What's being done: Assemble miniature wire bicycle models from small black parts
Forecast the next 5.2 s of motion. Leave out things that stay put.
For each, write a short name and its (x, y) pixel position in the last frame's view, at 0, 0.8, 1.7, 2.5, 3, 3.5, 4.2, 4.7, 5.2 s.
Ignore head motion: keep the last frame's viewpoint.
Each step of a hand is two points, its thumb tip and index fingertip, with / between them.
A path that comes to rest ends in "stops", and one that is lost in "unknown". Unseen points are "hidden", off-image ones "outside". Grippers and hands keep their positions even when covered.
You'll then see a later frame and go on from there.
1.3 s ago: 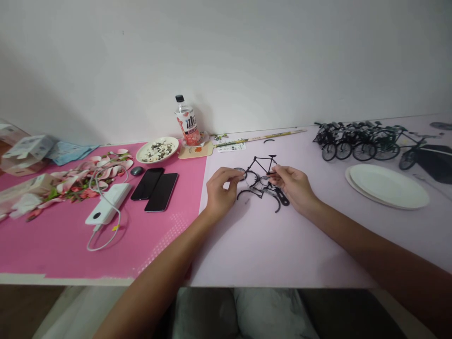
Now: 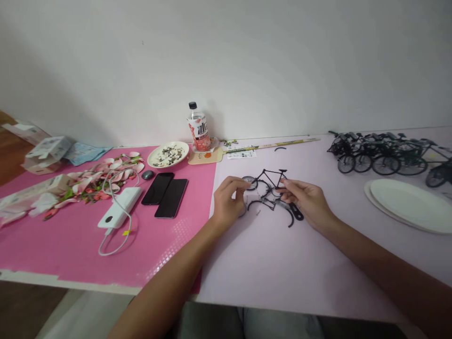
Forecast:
black miniature bicycle frame: (271, 180) (266, 189) (252, 172) (245, 169) (230, 159) (233, 167) (233, 170) (237, 175) (239, 172)
left hand: (243, 186)/(251, 188) (256, 187)/(257, 185) (249, 180)/(245, 179) (243, 177)/(238, 176) (226, 165)/(225, 171) (224, 166)/(225, 173) (226, 168)/(227, 175) (228, 167)/(232, 177) (235, 169)/(236, 177)
right hand: (283, 182)/(279, 182) (276, 191)/(271, 190) (277, 191)/(274, 187) (272, 199)/(268, 188) (282, 190)/(279, 186) (290, 179)/(287, 176) (280, 191)/(277, 187) (288, 183)/(281, 183) (275, 198)/(269, 197)

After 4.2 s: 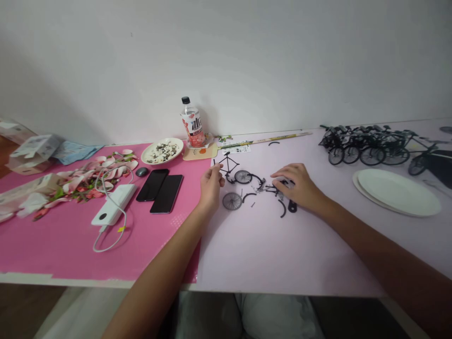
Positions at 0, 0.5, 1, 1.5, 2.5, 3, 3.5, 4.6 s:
black miniature bicycle frame: (227, 164) (231, 169) (232, 165) (235, 166) (239, 166) stops
left hand: (220, 162)/(221, 170) (222, 160)/(227, 171) (228, 163)/(230, 171) (232, 164)/(232, 173) (234, 165)/(234, 174) (234, 165)/(234, 174) (235, 165)/(235, 174) (237, 167)/(236, 177)
right hand: (273, 183)/(270, 180) (280, 175)/(274, 175) (269, 190)/(263, 189) (268, 193)/(259, 192) (273, 183)/(274, 184) (278, 172)/(280, 175) (278, 172)/(281, 175) (284, 169)/(283, 171)

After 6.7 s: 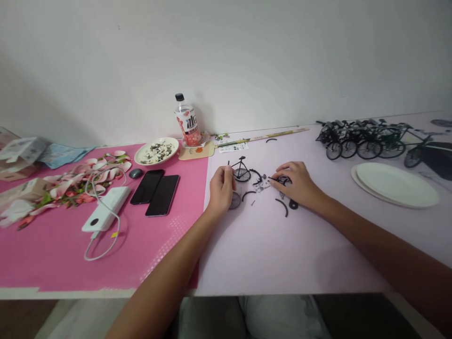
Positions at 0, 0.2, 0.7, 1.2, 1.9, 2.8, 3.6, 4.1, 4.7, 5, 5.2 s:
black miniature bicycle frame: (239, 168) (237, 167) (224, 162) (217, 155) (223, 159) (227, 160) (210, 153) (217, 157) (218, 157) (217, 158) (214, 155)
tiny pedal crank: hidden hidden hidden hidden hidden hidden hidden (275, 181) (282, 165) (284, 162) (285, 159)
left hand: (230, 164)/(234, 175) (224, 163)/(233, 174) (223, 167)/(225, 169) (212, 157)/(214, 164) (213, 160)/(219, 168) (219, 167)/(224, 169) (209, 158)/(211, 160) (216, 162)/(218, 164) (215, 160)/(217, 164) (210, 160)/(214, 163) (207, 158)/(212, 161)
right hand: (271, 182)/(272, 181) (270, 181)/(272, 179) (284, 175)/(276, 171) (291, 169)/(283, 164) (282, 172)/(281, 175) (269, 183)/(265, 185) (291, 160)/(289, 163) (276, 188)/(274, 182) (287, 163)/(287, 165) (290, 159)/(289, 163) (291, 158)/(290, 162)

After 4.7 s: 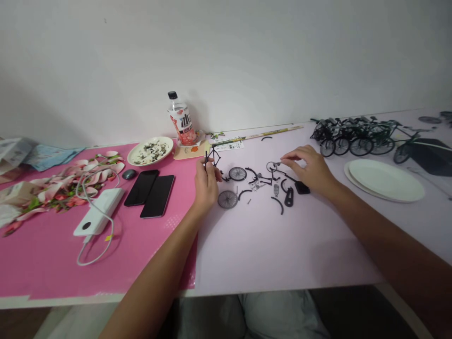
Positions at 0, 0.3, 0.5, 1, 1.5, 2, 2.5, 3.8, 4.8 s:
black miniature bicycle frame: (213, 157) (212, 157) (209, 154) (212, 157) (217, 159) (219, 161) (223, 171) (204, 196) (204, 196)
tiny pedal crank: (277, 164) (279, 161) (280, 158) (284, 160) (282, 155) (284, 164) (288, 163) (258, 181) (249, 184)
left hand: (210, 160)/(213, 163) (205, 160)/(210, 163) (201, 158)/(207, 161) (199, 156)/(206, 161) (204, 158)/(211, 163) (207, 159)/(213, 164) (208, 163)/(213, 171) (251, 183)/(251, 184) (250, 180)/(248, 178)
right hand: (282, 161)/(282, 164) (285, 157)/(284, 161) (286, 156)/(285, 160) (293, 153)/(288, 159) (294, 155)/(286, 156) (288, 160)/(284, 159) (290, 159)/(285, 156) (267, 177)/(263, 178) (264, 187)/(262, 188)

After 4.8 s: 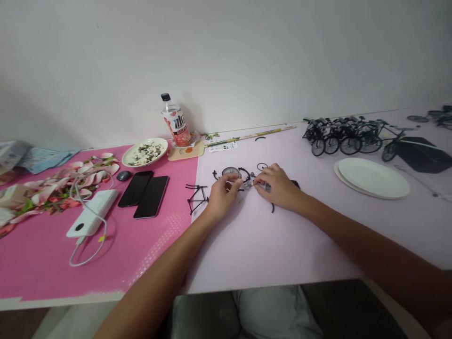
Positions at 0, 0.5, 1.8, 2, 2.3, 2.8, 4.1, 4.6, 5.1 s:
tiny pedal crank: (241, 184) (242, 184) (243, 182) (245, 183) (245, 184) (246, 183) (247, 182) (251, 186) (253, 188)
left hand: (242, 180)/(241, 178) (242, 180)/(241, 178) (244, 180)/(239, 179) (246, 181)/(241, 179) (246, 181)/(241, 179) (247, 186)/(244, 181) (249, 183)/(245, 180) (254, 189)/(251, 184) (259, 193)/(255, 185)
right hand: (256, 187)/(255, 188) (254, 186)/(257, 190) (260, 174)/(257, 174) (259, 175)/(255, 172) (258, 177)/(254, 174) (255, 179)/(254, 176) (255, 176)/(252, 179) stops

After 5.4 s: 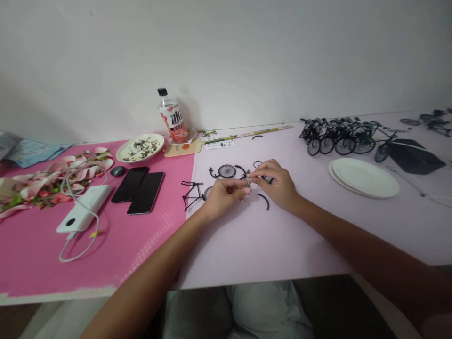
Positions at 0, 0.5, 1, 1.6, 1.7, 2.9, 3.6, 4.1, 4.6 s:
tiny pedal crank: (249, 186) (247, 185) (246, 185) (245, 186) (246, 187) (241, 186) (241, 189) (240, 186) (227, 181)
tiny gray sprocket: (249, 182) (248, 181) (246, 181) (245, 184) (246, 184) (242, 184) (243, 186) (241, 184) (229, 179)
left hand: (254, 191)/(251, 185) (250, 188)/(252, 185) (249, 185)/(251, 186) (247, 190)/(250, 189) (247, 191)/(250, 189) (246, 182)/(246, 184) (247, 186)/(244, 189) (244, 183)/(239, 184) (234, 173)/(226, 175)
right hand: (250, 178)/(247, 179) (249, 178)/(247, 178) (249, 179)/(247, 179) (248, 182)/(246, 183) (247, 182)/(246, 183) (242, 195)/(237, 174) (241, 197)/(237, 178) (251, 179)/(247, 163) (255, 184)/(245, 186)

